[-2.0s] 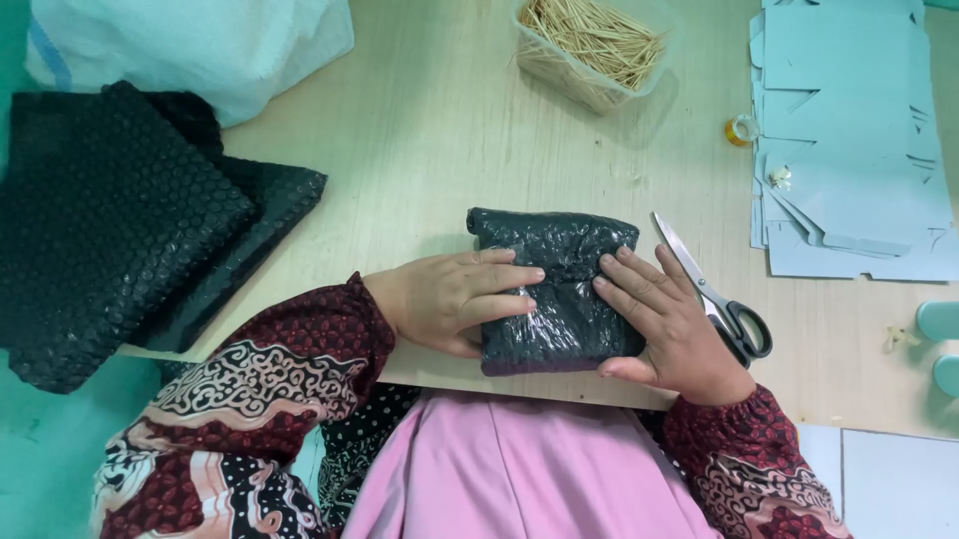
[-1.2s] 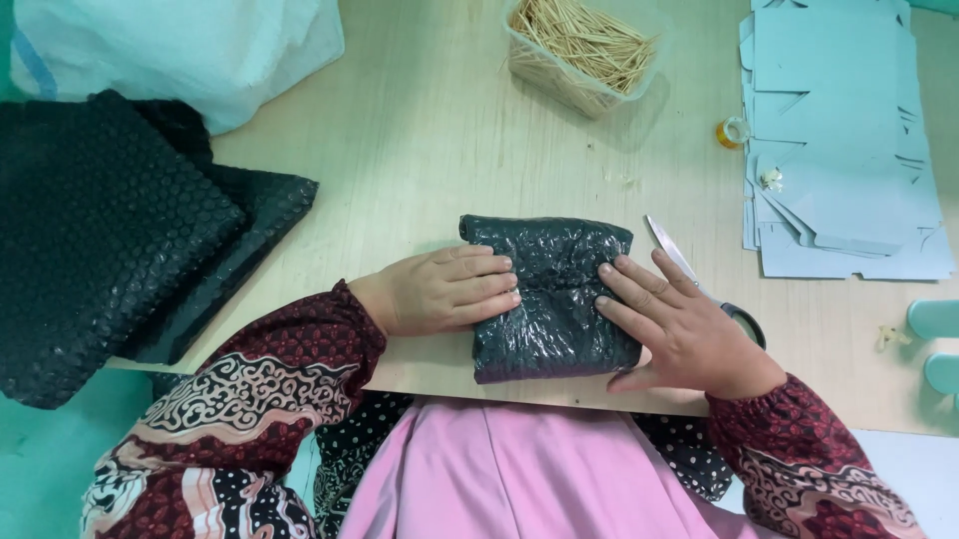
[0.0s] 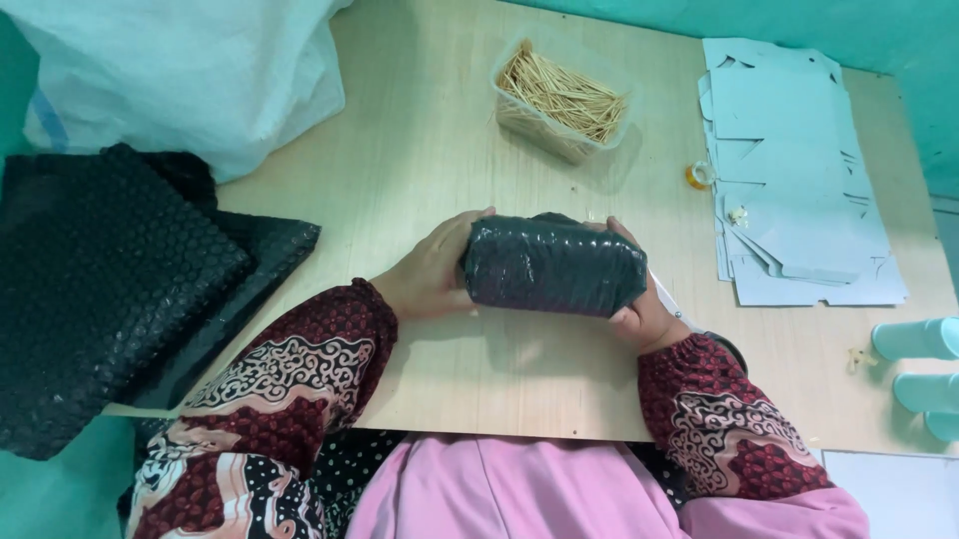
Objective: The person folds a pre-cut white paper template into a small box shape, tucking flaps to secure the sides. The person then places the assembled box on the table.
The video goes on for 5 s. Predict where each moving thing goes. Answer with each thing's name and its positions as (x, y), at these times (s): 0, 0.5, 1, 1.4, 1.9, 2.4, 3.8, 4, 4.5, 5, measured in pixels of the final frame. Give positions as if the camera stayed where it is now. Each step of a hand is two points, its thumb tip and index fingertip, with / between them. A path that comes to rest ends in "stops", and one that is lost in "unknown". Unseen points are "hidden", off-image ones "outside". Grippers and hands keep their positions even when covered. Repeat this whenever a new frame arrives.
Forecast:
black bubble-wrapped package: (554, 266) (515, 239) (498, 250) (498, 252) (496, 247) (493, 252) (382, 128) (383, 130) (393, 141) (393, 141)
left hand: (491, 306)/(490, 218) (480, 261)/(433, 185) (464, 232)/(440, 211) (475, 354)/(502, 252) (456, 335)/(479, 250) (447, 325)/(461, 249) (333, 194)/(311, 149) (323, 206)/(299, 152) (488, 353)/(493, 318) (572, 294)/(568, 268)
right hand: (589, 327)/(589, 230) (543, 255)/(571, 211) (560, 222)/(559, 221) (509, 330)/(525, 221) (522, 331)/(521, 236) (522, 333)/(557, 232) (409, 197)/(443, 112) (418, 203)/(464, 118) (489, 331)/(484, 287) (597, 357)/(587, 327)

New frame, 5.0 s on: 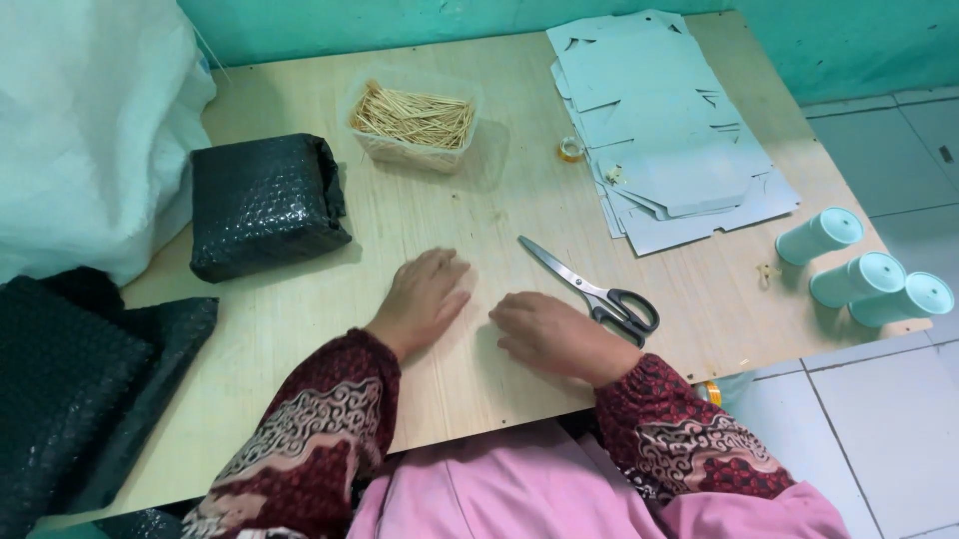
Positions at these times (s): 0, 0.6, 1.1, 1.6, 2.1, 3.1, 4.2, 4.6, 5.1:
black-handled scissors: (590, 293) (590, 293) (590, 293) (605, 300) (572, 246) (548, 166) stops
white pre-cut paper box template: hidden hidden hidden hidden hidden hidden (632, 162) (642, 145) (675, 80)
white pre-cut paper box template: (653, 112) (653, 112) (653, 112) (653, 112) (653, 112) (652, 103) (657, 89) (668, 78) (691, 52)
left hand: (468, 293)/(466, 271) (452, 231)/(454, 216) (498, 258)/(502, 238) (601, 313)/(610, 288) (562, 256)/(576, 233) (584, 222)/(590, 201) (646, 223)/(655, 195) (646, 211)/(646, 210) (710, 159)/(701, 168)
right hand: (500, 344)/(490, 320) (464, 158)/(467, 153) (578, 214)/(575, 196) (620, 274)/(628, 253) (572, 286)/(584, 255) (654, 205)/(663, 177) (722, 162)/(701, 164) (744, 156)/(727, 146) (777, 158)/(767, 138)

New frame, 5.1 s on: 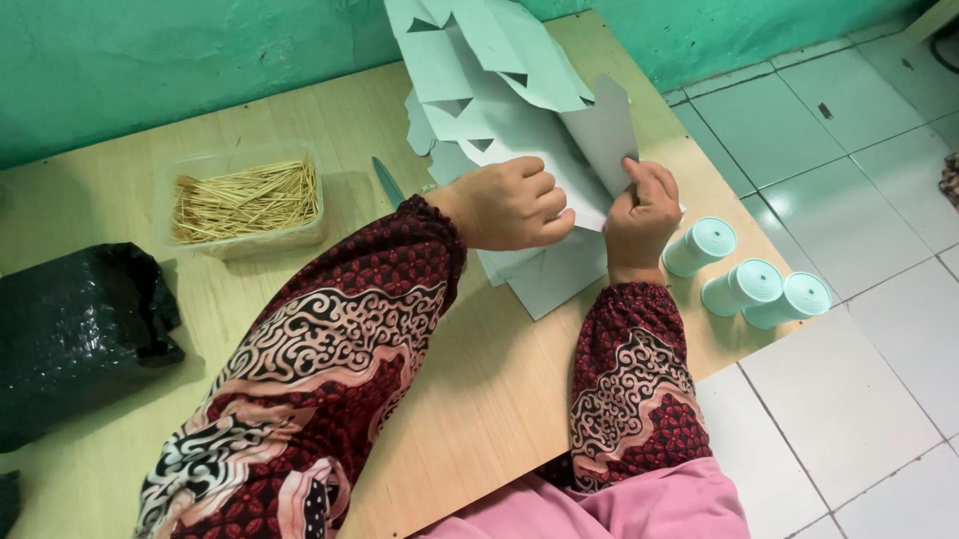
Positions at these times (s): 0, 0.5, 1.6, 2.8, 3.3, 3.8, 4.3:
white pre-cut paper box template: (502, 127) (443, 167) hidden hidden (276, 505) (311, 484) (309, 496)
white pre-cut paper box template: (539, 75) (529, 104) (572, 96) (520, 166) (474, 179) (459, 225) (459, 225)
left hand: (559, 206)/(551, 218) (481, 247)/(485, 245) unknown
right hand: (641, 180)/(626, 161) (600, 190)/(592, 178) (606, 205)/(592, 188) (495, 273)/(520, 245) (474, 254)/(497, 223) outside/(409, 470) (434, 521)/(397, 493)

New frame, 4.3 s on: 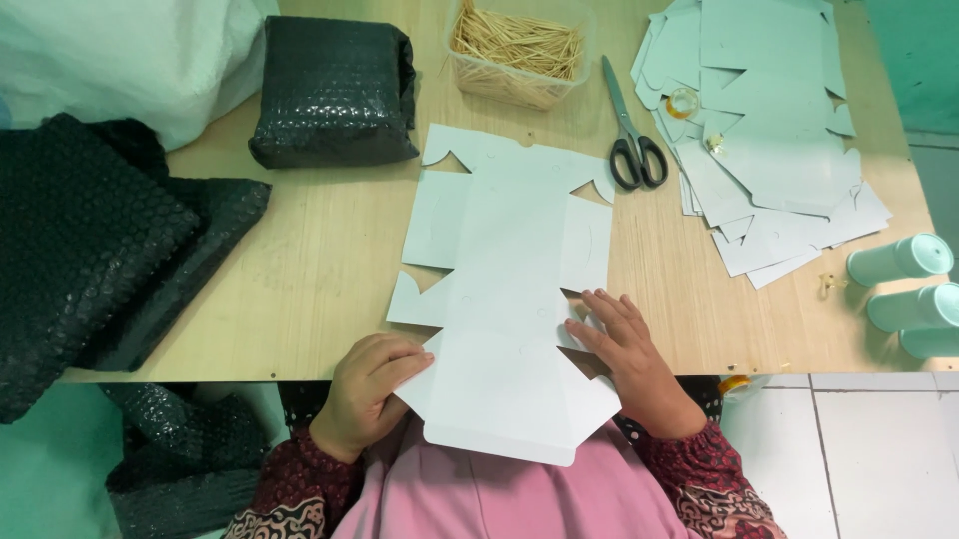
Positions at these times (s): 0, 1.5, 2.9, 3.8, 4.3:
white pre-cut paper box template: (506, 292) (569, 123) (506, 213) stops
left hand: (423, 380)/(429, 357) (434, 207)/(450, 178) (415, 307)/(422, 255) (424, 307)/(425, 261) (427, 306)/(425, 264)
right hand: (577, 364)/(568, 324) (761, 33)/(786, 8) (549, 357)/(527, 340) (477, 340)/(479, 286) (456, 316)/(487, 328)

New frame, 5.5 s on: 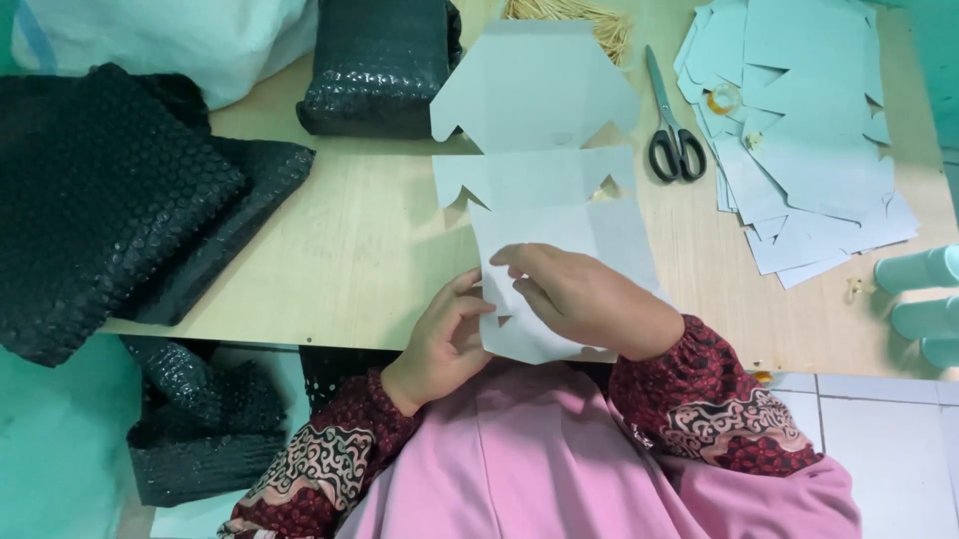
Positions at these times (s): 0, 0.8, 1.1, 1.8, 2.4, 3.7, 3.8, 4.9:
left hand: (505, 339)/(494, 305) (504, 299)/(506, 300) (533, 294)/(538, 273) (532, 261)/(559, 225) (559, 265)/(550, 259) (544, 275)/(552, 265) (541, 284)/(545, 280) (548, 284)/(564, 300)
right hand: (520, 280)/(502, 263) (549, 290)/(538, 262) (547, 288)/(542, 276) (530, 386)/(543, 348) (594, 320)/(605, 336) (589, 319)/(605, 328) (581, 322)/(600, 331) (573, 313)/(587, 320)

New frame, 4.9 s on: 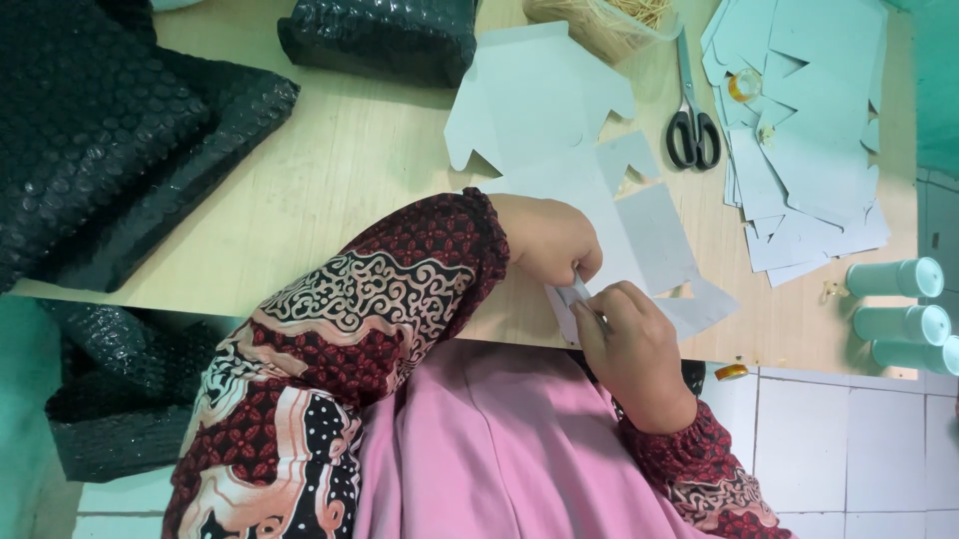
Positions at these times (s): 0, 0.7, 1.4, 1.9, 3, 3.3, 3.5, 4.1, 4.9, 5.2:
white pre-cut paper box template: (577, 187) (575, 188) (589, 188) (590, 186) (593, 186) (593, 185) (592, 182) (596, 186) (599, 186) (607, 190)
left hand: (559, 272)/(572, 289) (443, 204)/(460, 190) (554, 235)/(553, 236) (572, 248)/(558, 249) (570, 242)/(569, 247) (572, 241)/(564, 248) (576, 231)/(569, 243) (582, 228)/(575, 245) (563, 242)/(566, 248) (573, 251)/(572, 259)
right hand: (580, 304)/(595, 313) (579, 300)/(588, 285) (587, 281)/(587, 277) (585, 279)/(585, 278) (586, 280)/(586, 279) (587, 278)/(587, 280) (583, 279)/(584, 281) (595, 279)/(592, 286) stops

